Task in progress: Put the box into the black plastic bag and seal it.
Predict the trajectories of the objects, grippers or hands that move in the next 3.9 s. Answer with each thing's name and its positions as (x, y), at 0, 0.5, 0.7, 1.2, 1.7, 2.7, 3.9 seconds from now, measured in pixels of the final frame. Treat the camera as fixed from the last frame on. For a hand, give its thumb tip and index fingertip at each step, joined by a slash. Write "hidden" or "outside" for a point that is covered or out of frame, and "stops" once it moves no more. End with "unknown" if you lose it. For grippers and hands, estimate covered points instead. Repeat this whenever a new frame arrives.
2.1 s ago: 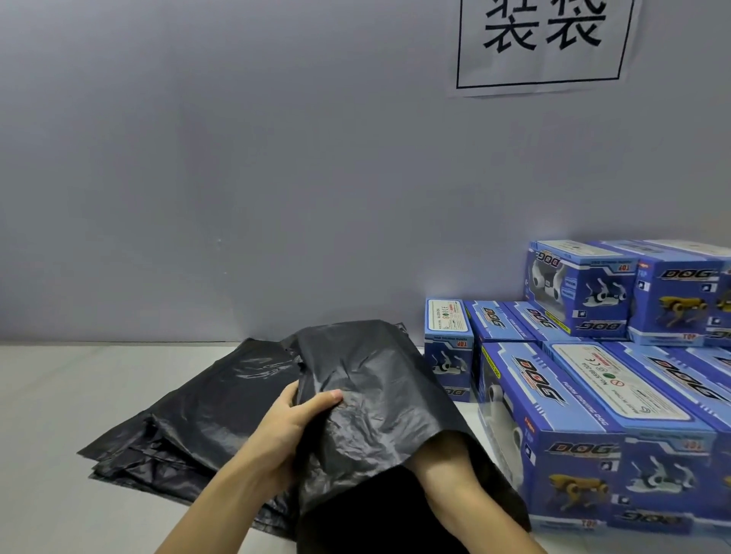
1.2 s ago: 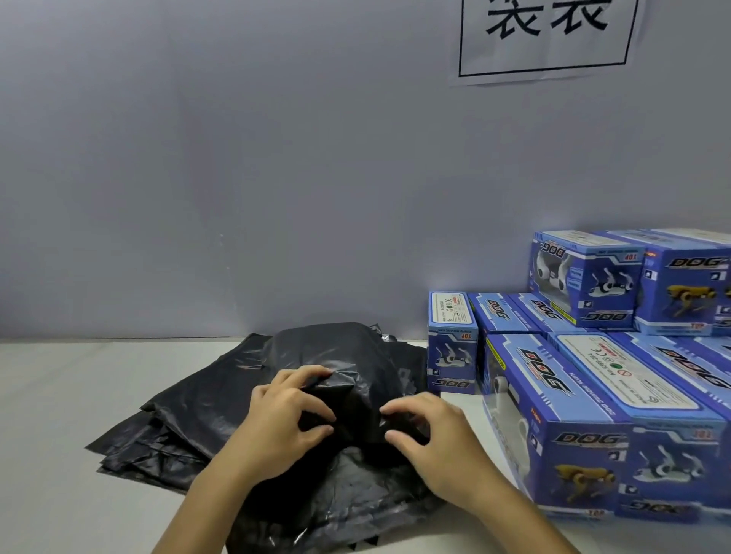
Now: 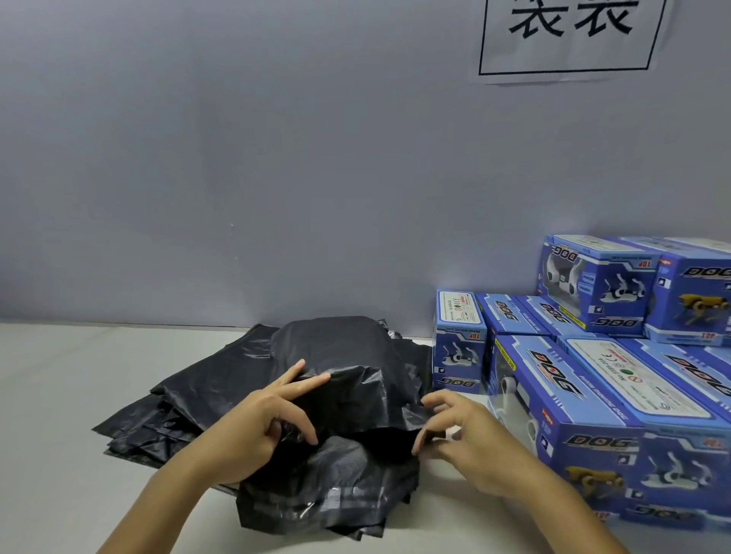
black plastic bag: (340, 411) (353, 401) (355, 398) (354, 388) (357, 394) (349, 395) (358, 349)
left hand: (271, 423)/(319, 447) (294, 447)/(338, 423) (329, 483)/(356, 424) (290, 359)/(308, 352) (276, 359)/(295, 373) (289, 390)/(290, 375) (323, 358)/(321, 342)
right hand: (417, 447)/(406, 449) (442, 380)/(438, 377) (443, 376)/(440, 371) (456, 368)/(445, 365) (454, 368)/(439, 381) (414, 409)/(418, 421) (392, 388)/(391, 376)

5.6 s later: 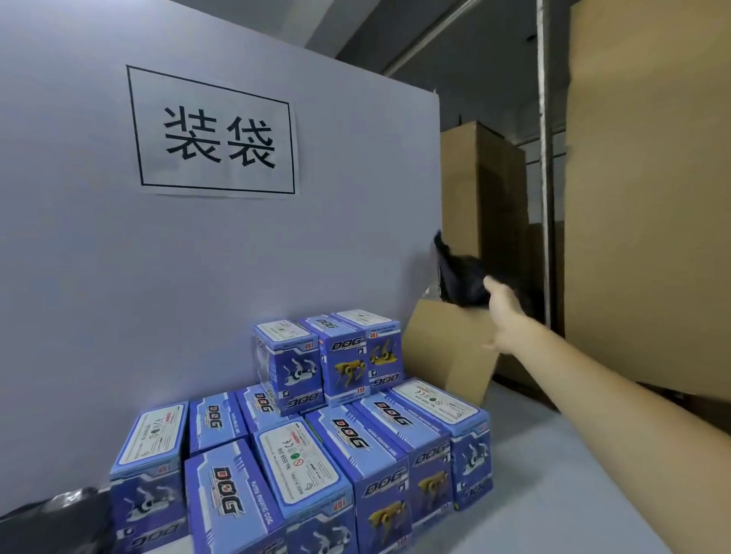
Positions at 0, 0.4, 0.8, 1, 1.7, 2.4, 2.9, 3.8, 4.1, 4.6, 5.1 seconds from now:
blue toy dog box: (288, 366) (288, 366) (288, 366) (288, 366) (259, 364) (113, 390) outside outside outside stops
black plastic bag: (51, 525) (51, 525) (51, 525) (51, 525) (51, 525) outside outside outside outside outside outside

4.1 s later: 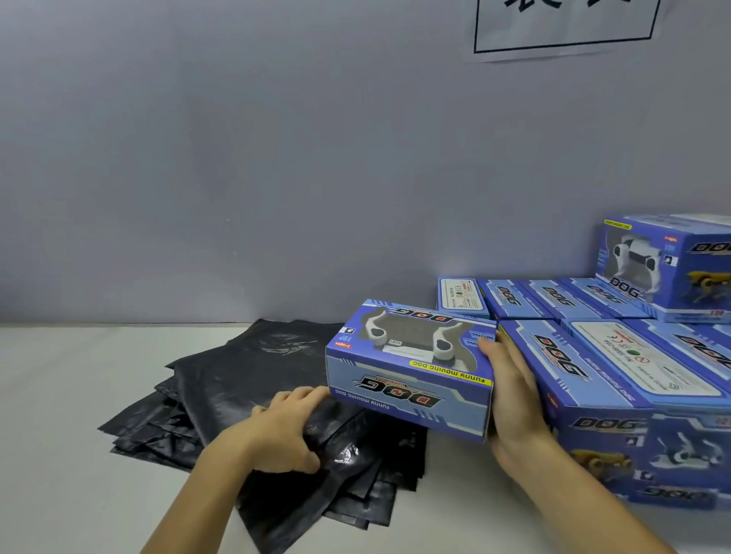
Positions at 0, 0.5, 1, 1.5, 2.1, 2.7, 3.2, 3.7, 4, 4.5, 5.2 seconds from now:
blue toy dog box: (411, 368) (413, 369) (414, 368) (396, 436) (397, 393) (386, 396) (391, 389) (415, 380) (422, 394) (418, 398) (374, 397)
black plastic bag: (280, 411) (277, 404) (291, 404) (273, 374) (276, 374) (261, 376) (256, 376) (317, 372) (321, 365) (331, 369) (331, 368)
left hand: (314, 461)/(331, 384) (302, 441)/(333, 379) (280, 402)/(317, 391) (323, 395)/(322, 366) (312, 363)/(317, 364) (332, 357)/(337, 370) (358, 366)/(352, 318) (327, 346)/(332, 317) (356, 363)/(372, 331) (403, 406)/(385, 337) (348, 395)/(369, 347)
right hand: (478, 336)/(470, 325) (476, 338)/(470, 326) (480, 337)/(459, 335) (442, 368)/(425, 395) (451, 348)/(459, 343) (434, 358)/(451, 344) (423, 364)/(446, 340) (446, 359)/(474, 345) (432, 363)/(458, 345) (407, 397)/(427, 350) (435, 389)/(437, 358)

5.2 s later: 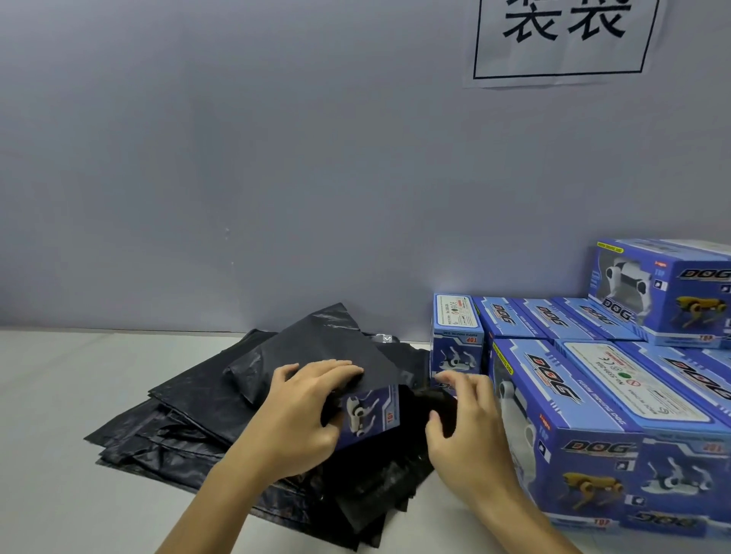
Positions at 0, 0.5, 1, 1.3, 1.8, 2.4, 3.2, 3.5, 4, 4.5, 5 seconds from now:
blue toy dog box: (368, 414) (377, 416) (350, 410) (349, 412) (348, 416) (346, 421) hidden hidden hidden hidden hidden
black plastic bag: (326, 383) (328, 385) (333, 399) (347, 409) (352, 409) (344, 412) (343, 410) (342, 407) (341, 391) stops
left hand: (341, 410)/(364, 363) (360, 439)/(348, 382) (327, 403)/(304, 351) (319, 411)/(327, 355) (310, 411)/(328, 369) (265, 439)/(297, 399) (253, 453)/(291, 461) (234, 462)/(290, 436) (266, 439)/(280, 445) (275, 442)/(296, 437) (289, 425)/(287, 429)
right hand: (429, 407)/(431, 375) (431, 425)/(426, 427) (424, 420)/(430, 420) (403, 416)/(413, 381) (404, 421)/(408, 432) (415, 418)/(426, 398) (431, 438)/(405, 442) (454, 457)/(400, 438) (417, 439)/(409, 433) (412, 423)/(409, 419) (408, 425)/(412, 428)

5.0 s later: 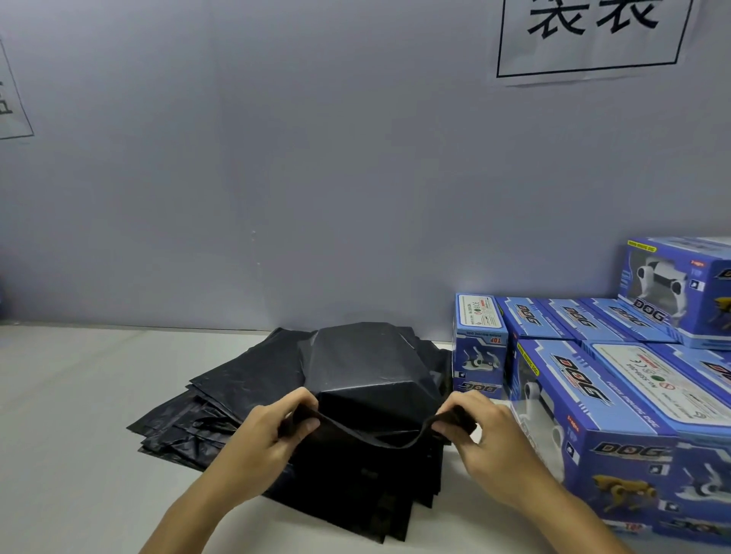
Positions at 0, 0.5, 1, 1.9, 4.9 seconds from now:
black plastic bag: (371, 391) (376, 405) (375, 403) (372, 402) hidden
left hand: (316, 420)/(315, 423) (304, 388)/(318, 401) (318, 398)/(321, 427) (321, 408)/(333, 393) unknown
right hand: (432, 423)/(436, 426) (441, 400)/(439, 410) (432, 414)/(431, 435) (430, 417)/(424, 386) unknown

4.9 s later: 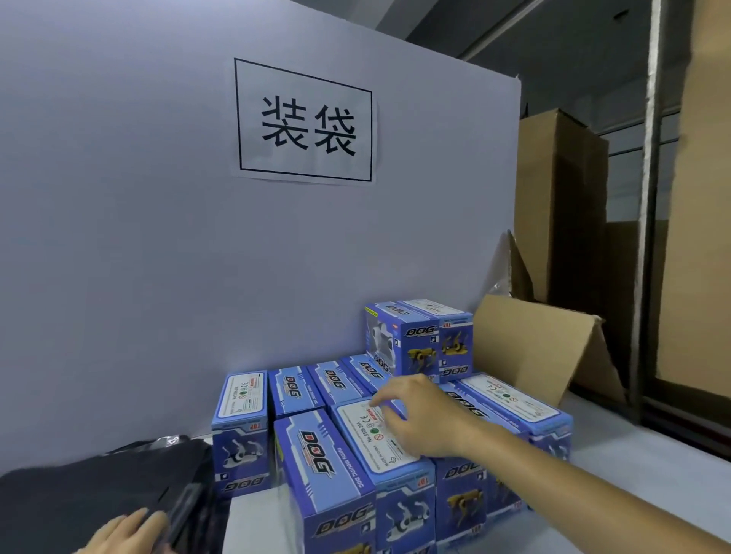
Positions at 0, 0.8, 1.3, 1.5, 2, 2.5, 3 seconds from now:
blue toy dog box: (401, 340) (401, 340) (372, 329) (374, 343) (202, 399) (136, 543) (156, 516)
black plastic bag: (103, 497) (103, 497) (103, 497) (103, 497) outside outside outside

